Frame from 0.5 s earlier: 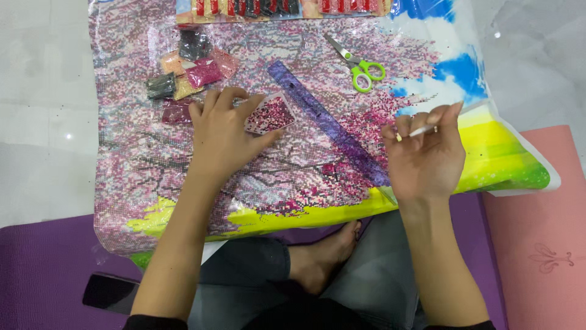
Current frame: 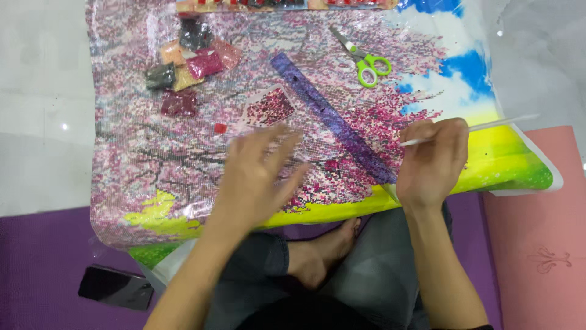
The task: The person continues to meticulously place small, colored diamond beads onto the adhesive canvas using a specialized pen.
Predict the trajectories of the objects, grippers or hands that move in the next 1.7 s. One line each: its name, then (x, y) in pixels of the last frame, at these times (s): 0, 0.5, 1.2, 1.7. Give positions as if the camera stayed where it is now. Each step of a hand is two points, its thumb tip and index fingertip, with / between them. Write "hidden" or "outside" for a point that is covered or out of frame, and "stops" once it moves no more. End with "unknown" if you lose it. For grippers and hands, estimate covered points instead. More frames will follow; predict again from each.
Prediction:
white diamond painting pen: (467, 129) (369, 153) (356, 155) (353, 154)
left hand: (305, 168)/(301, 136) (313, 205)/(309, 182) stops
right hand: (464, 126)/(431, 138) (348, 155)/(337, 163) (336, 156)/(330, 165) (334, 156)/(328, 165)

